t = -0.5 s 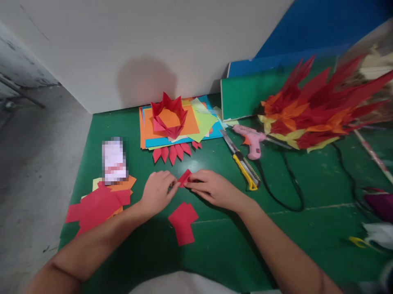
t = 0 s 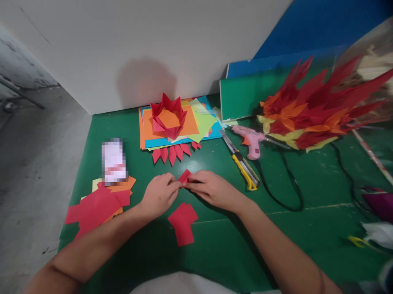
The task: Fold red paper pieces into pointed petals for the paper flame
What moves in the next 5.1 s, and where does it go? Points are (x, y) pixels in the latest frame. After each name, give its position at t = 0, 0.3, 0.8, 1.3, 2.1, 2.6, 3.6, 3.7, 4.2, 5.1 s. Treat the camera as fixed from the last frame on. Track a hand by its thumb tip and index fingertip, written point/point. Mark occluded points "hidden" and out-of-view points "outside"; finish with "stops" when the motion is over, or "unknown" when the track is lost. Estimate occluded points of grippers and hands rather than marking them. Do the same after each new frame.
small folded red paper: (184, 178) (184, 178) (184, 179) (184, 179) (190, 181) (190, 182) (191, 186) stops
left hand: (178, 185)/(181, 185) (178, 192)/(182, 188) (178, 192)/(183, 189) (177, 193)/(181, 190) (180, 192)/(187, 186) (180, 193)/(189, 183) (179, 192)/(188, 185) (180, 193)/(188, 185) (180, 194)/(188, 185) (179, 193)/(189, 182)
right hand: (191, 189)/(182, 187) (191, 189)/(182, 186) (193, 189)/(184, 188) (193, 189)/(185, 189) (196, 181)/(183, 170) (192, 176)/(184, 171) (190, 179)/(188, 180) (190, 179)/(188, 180) (193, 179)/(187, 181) (200, 177)/(187, 179)

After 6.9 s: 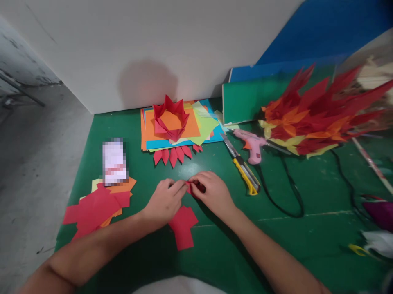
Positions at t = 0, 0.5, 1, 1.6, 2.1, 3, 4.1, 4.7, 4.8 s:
left hand: (178, 196)/(187, 186) (179, 197)/(188, 185) (179, 195)/(187, 187) (180, 196)/(187, 187) (181, 197)/(188, 188) (178, 191)/(188, 186) (176, 191)/(189, 190) stops
right hand: (193, 182)/(190, 184) (192, 187)/(189, 187) (191, 187)/(189, 188) (193, 187)/(191, 189) (199, 188)/(200, 192) (193, 188)/(188, 186) (192, 182)/(193, 185) stops

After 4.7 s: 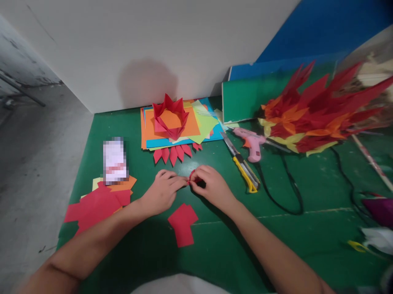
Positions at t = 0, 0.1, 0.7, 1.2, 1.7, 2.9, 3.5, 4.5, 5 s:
left hand: (175, 187)/(188, 186) (176, 188)/(189, 185) (177, 191)/(190, 187) (177, 190)/(190, 186) (178, 193)/(191, 188) (180, 197)/(193, 195) (180, 197)/(195, 192) stops
right hand: (192, 181)/(193, 183) (192, 181)/(192, 183) (192, 180)/(192, 183) (190, 180)/(191, 181) (199, 177)/(197, 181) (198, 184)/(193, 192) (201, 175)/(195, 170) (207, 170)/(201, 165) (195, 176)/(196, 179)

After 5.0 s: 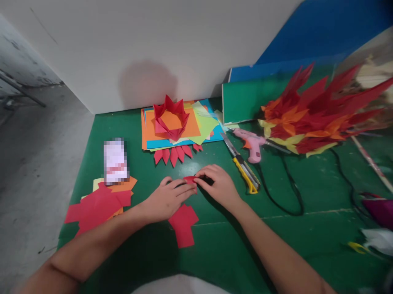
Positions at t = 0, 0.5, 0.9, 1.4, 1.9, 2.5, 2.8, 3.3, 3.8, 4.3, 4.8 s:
left hand: (184, 198)/(197, 192) (181, 198)/(196, 191) (180, 197)/(196, 190) (182, 197)/(195, 190) (182, 199)/(197, 190) (182, 199)/(197, 191) (182, 193)/(191, 186) stops
right hand: (196, 177)/(196, 179) (195, 178)/(193, 180) (194, 180)/(192, 180) (195, 180)/(192, 181) (197, 180)/(192, 181) (201, 181)/(191, 179) (196, 191)/(190, 179) (198, 184)/(187, 175) (195, 186)/(195, 186) (194, 189)/(191, 189) (194, 188)/(192, 191)

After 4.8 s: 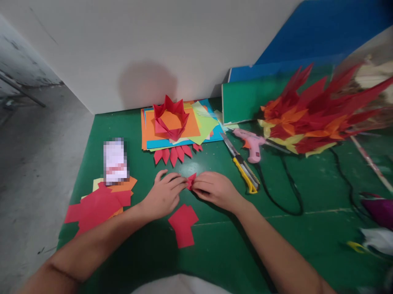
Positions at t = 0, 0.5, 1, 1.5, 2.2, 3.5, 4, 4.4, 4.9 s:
right hand: (193, 188)/(192, 191) (196, 189)/(194, 188) (193, 185)/(194, 188) (193, 183)/(195, 186) (193, 182)/(193, 185) (192, 180)/(191, 181) (194, 181)/(193, 183) (196, 184)/(193, 184) (196, 186)/(193, 186)

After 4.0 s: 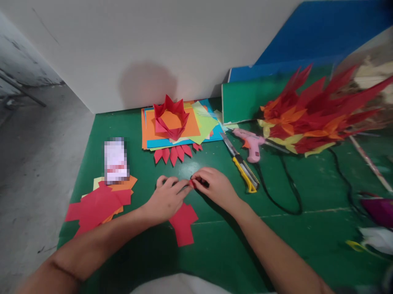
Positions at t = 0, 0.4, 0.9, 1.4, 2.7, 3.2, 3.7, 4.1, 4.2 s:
left hand: (182, 195)/(192, 187) (182, 194)/(192, 187) (182, 194)/(192, 187) (182, 194)/(192, 187) (181, 195)/(191, 193) (177, 189)/(191, 183) (189, 184)/(187, 185) stops

